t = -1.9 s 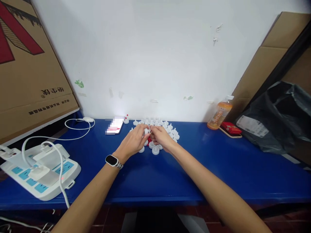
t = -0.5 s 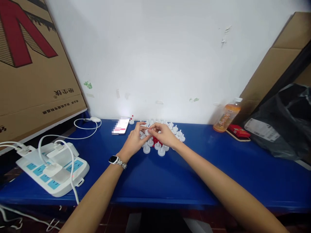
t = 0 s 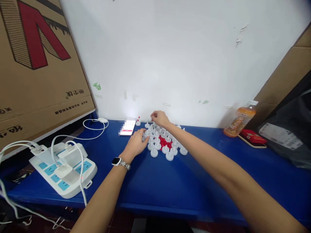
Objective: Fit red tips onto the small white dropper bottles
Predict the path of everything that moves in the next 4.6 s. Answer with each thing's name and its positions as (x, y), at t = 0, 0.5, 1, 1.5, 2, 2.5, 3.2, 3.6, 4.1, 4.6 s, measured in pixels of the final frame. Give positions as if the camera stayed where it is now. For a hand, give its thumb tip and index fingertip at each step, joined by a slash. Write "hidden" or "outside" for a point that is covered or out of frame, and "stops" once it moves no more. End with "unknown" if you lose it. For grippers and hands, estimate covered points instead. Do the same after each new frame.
white dropper cap: (147, 126) (147, 125) (138, 121) hidden hidden hidden hidden hidden hidden hidden
white dropper cap: hidden hidden hidden (160, 132) (160, 134) (151, 128) (156, 132) (145, 124) (140, 119) hidden
left hand: (149, 136)/(147, 131) (139, 133)/(141, 133) (139, 133)/(138, 132) (162, 135)/(161, 128) (162, 134)/(162, 133) (153, 128)/(154, 130) (157, 130)/(156, 132) (139, 131)/(139, 135) (141, 134)/(140, 140) (141, 135)/(141, 139)
right hand: (154, 117)/(151, 118) (150, 121)/(150, 120) (139, 119)/(139, 119) (164, 130)/(165, 133) (165, 135)/(165, 142) (174, 127)/(176, 137) (159, 133)/(158, 130) (148, 122)/(147, 122) (142, 118)/(143, 117) unknown

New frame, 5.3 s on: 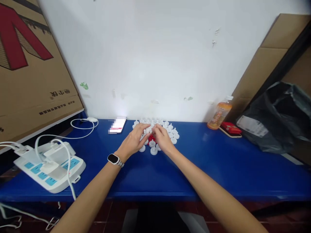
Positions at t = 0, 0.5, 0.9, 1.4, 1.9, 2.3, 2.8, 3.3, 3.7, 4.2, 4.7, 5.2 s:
white dropper cap: (147, 131) (146, 127) (140, 127) (141, 122) (129, 127) (134, 123) hidden hidden hidden hidden hidden hidden
pile of white dropper caps: (155, 131) (155, 131) (155, 131) (155, 131) (155, 131) (155, 131) (153, 131) (154, 128) stops
pile of red tips: (152, 138) (152, 138) (152, 138) (152, 138) (152, 138) (152, 138) (154, 138) (153, 135) (152, 132) stops
left hand: (149, 134)/(150, 125) (143, 128)/(145, 124) (142, 130)/(142, 124) (141, 131)/(137, 126) (135, 138)/(128, 140) (135, 130)/(133, 131) (158, 149)/(154, 130) (155, 143)/(151, 129) (155, 136)/(151, 126) (149, 136)/(149, 132) (151, 139)/(152, 138) (149, 137)/(149, 139)
right hand: (152, 127)/(154, 133) (153, 122)/(155, 132) (152, 131)/(150, 130) (143, 120)/(145, 121) (130, 125)/(128, 126) (135, 119)/(134, 120) (156, 148)/(157, 132) (157, 140)/(156, 131) (156, 134)/(156, 125) (168, 138)/(165, 137) (154, 135)/(155, 134) (157, 140)/(157, 143)

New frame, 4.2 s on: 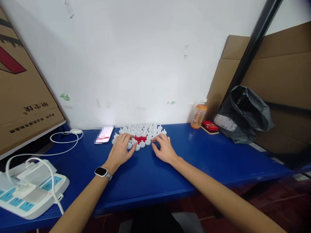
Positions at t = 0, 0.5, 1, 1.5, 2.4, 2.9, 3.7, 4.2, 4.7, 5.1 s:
white dropper cap: hidden (136, 146) (136, 149) (133, 148) (139, 154) (138, 153) (143, 151) (142, 150) (145, 150) (157, 144)
left hand: (136, 143)/(136, 139) (138, 146)/(139, 144) (136, 144)/(137, 146) (138, 147)/(138, 145) (143, 157)/(142, 156) (142, 155)/(141, 155) (147, 152)/(145, 154) (148, 151)/(147, 142) (150, 152)/(146, 136) (145, 147)/(146, 144)
right hand: (154, 143)/(152, 142) (142, 141)/(142, 140) (144, 146)/(144, 148) (143, 146)/(142, 147) (143, 141)/(144, 140) (145, 136)/(144, 137) (144, 145)/(144, 147) (144, 143)/(145, 147) (145, 144)/(147, 145) (156, 141)/(157, 141)

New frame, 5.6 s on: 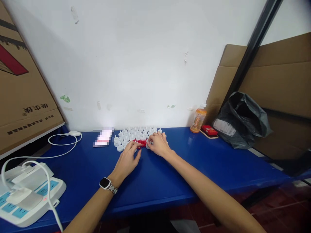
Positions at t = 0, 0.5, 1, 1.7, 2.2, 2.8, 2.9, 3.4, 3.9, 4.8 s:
left hand: (141, 150)/(144, 146) (143, 153)/(144, 154) (143, 156)/(142, 159) (145, 155)/(143, 158) (144, 154)/(144, 155) (144, 157)/(143, 160) (144, 157)/(143, 159) (143, 156)/(143, 152) (145, 158)/(143, 145) (134, 150)/(132, 148)
right hand: (148, 143)/(149, 142) (146, 143)/(145, 146) (147, 144)/(146, 144) (149, 142)/(148, 141) (147, 144)/(146, 144) (142, 148)/(144, 149) (141, 149)/(143, 150) (140, 148)/(141, 151) (145, 148)/(147, 149) (144, 144)/(145, 146)

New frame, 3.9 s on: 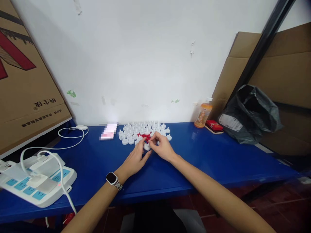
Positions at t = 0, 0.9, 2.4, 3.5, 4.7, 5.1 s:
white dropper cap: hidden (137, 142) (143, 146) (142, 148) (154, 146) (154, 146)
left hand: (149, 151)/(148, 139) (139, 144)/(137, 141) (145, 149)/(147, 149) (145, 151)/(145, 150) (140, 134)/(139, 135) (138, 144)/(138, 146)
right hand: (149, 142)/(151, 142) (148, 138)/(149, 140) (145, 140)/(145, 142) (142, 142)/(143, 145) (149, 134)/(149, 136) (147, 143)/(147, 143)

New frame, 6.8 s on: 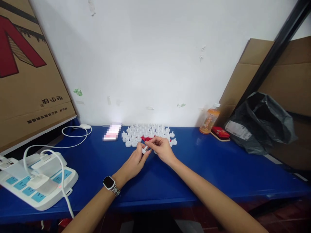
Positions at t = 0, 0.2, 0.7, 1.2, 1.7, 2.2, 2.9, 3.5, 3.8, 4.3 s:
white dropper cap: (144, 150) (144, 149) (145, 150) (154, 152) hidden hidden (155, 151) (155, 151) hidden hidden
white dropper cap: hidden hidden hidden (139, 140) (136, 143) (140, 151) (141, 152) (147, 148) stops
left hand: (150, 150)/(146, 152) (149, 150)/(146, 151) (150, 151)/(148, 149) (139, 146)/(138, 146) (137, 144)/(136, 141) (140, 148)/(141, 149) (146, 153)/(143, 155) (151, 150)/(151, 149) (150, 151)/(150, 148) (151, 150)/(149, 150)
right hand: (146, 143)/(147, 145) (146, 142)/(146, 145) (147, 143)/(148, 147) (153, 149)/(154, 151) (149, 147)/(151, 147) (149, 145)/(152, 147) (149, 142)/(146, 140) (149, 139)/(148, 140) (146, 143)/(145, 143) (147, 143)/(147, 146)

